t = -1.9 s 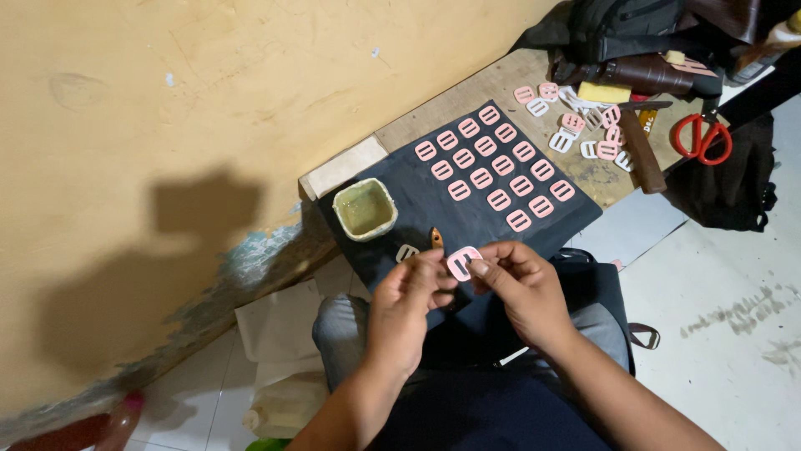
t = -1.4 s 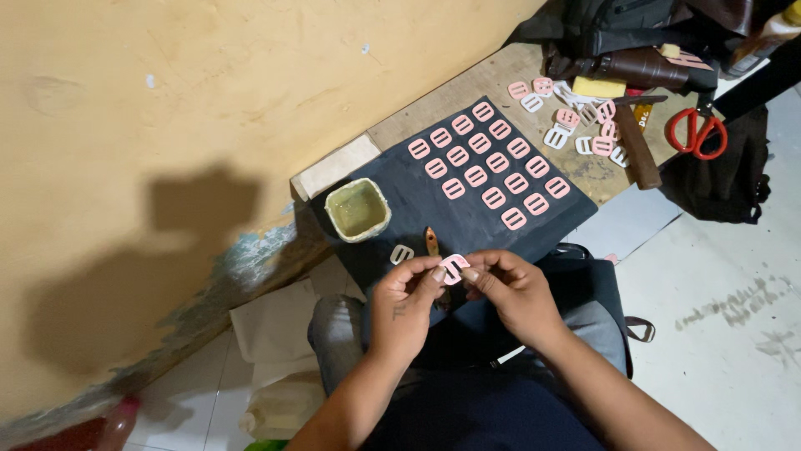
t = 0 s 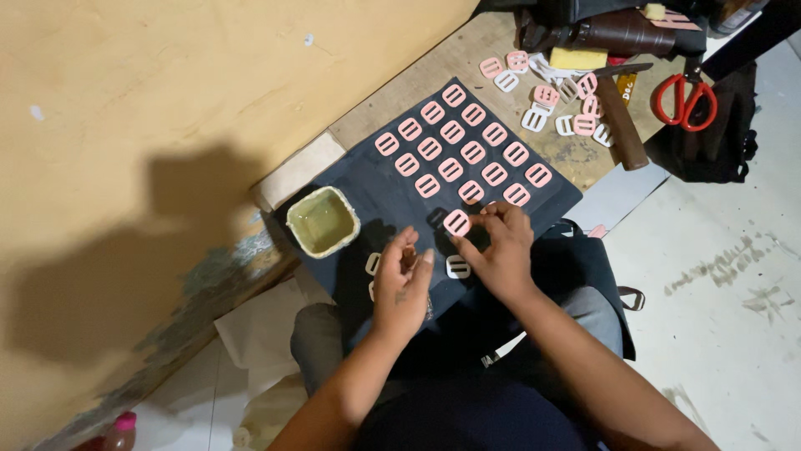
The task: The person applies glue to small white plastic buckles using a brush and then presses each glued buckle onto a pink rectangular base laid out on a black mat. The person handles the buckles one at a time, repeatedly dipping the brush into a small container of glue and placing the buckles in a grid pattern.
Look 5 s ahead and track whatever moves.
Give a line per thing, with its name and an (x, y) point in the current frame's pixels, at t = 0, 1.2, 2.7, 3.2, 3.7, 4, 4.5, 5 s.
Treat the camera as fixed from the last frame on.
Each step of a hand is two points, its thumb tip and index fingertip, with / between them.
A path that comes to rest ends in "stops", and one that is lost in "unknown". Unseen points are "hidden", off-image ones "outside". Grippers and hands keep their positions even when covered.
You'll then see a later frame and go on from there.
pink and white slotted buckle: (457, 223) (445, 209) stops
pink and white slotted buckle: (458, 267) (458, 267) (458, 267) (472, 275) (478, 267) (485, 260) (488, 252) (461, 248)
left hand: (431, 256)/(414, 230) (445, 244)/(441, 220) (449, 242)/(450, 211) (461, 263)/(455, 262) (479, 285)/(472, 256) (474, 274)/(471, 260) (486, 279)/(475, 241) (464, 264)/(449, 242)
right hand: (456, 242)/(472, 221) (448, 229)/(459, 210) (468, 245)/(464, 217) (474, 279)/(479, 269) (493, 275)/(490, 265) (500, 266)/(487, 263) (507, 260)/(490, 260) (533, 241)/(537, 228)

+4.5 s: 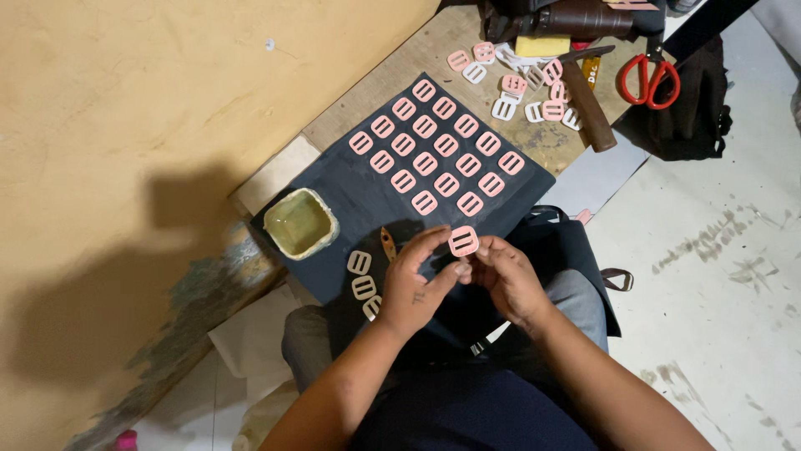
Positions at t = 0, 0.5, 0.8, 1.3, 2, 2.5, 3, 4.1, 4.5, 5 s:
pink and white slotted buckle: (463, 241) (436, 239) (444, 228) (448, 224) stops
pink and white slotted buckle: (363, 288) (363, 288) (363, 288) (363, 288) (363, 288) (363, 288) hidden (402, 264) (411, 267) (383, 211)
white slotted buckle: (372, 308) (372, 308) (372, 308) (372, 308) (372, 308) (372, 308) hidden hidden (389, 279) (385, 275)
left hand: (461, 267)/(449, 231) (441, 254)/(424, 234) (449, 242)/(432, 222) (454, 237)/(428, 217) (453, 237)/(429, 218) (444, 242)/(429, 213) (375, 269)/(366, 251) (400, 277)/(403, 268) (410, 283)/(401, 255) (384, 230)/(381, 206)
right hand: (484, 248)/(468, 249) (508, 228)/(512, 215) (476, 246)/(479, 233) (475, 246)/(476, 233) (474, 246)/(476, 231) (463, 248)/(440, 219) (436, 252)/(433, 215) (422, 252)/(413, 252) (427, 250)/(419, 249) (444, 225)/(445, 210)

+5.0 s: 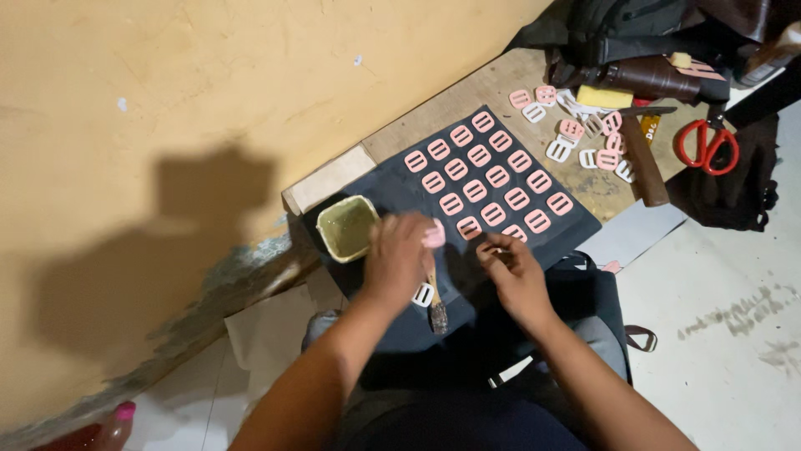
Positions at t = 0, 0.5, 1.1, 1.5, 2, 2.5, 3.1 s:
pink and white slotted buckle: (432, 233) (390, 174) stops
left hand: (429, 251)/(431, 228) (394, 188)/(384, 159) (394, 185)/(380, 159) (395, 186)/(382, 160) (395, 188)/(384, 166) (394, 191)/(388, 181) (388, 130)/(381, 135)
right hand: (486, 256)/(488, 241) (500, 265)/(508, 252) (499, 266)/(507, 253) (498, 267)/(506, 255) (497, 266)/(506, 254) (497, 267)/(505, 255) (435, 307)/(436, 281)

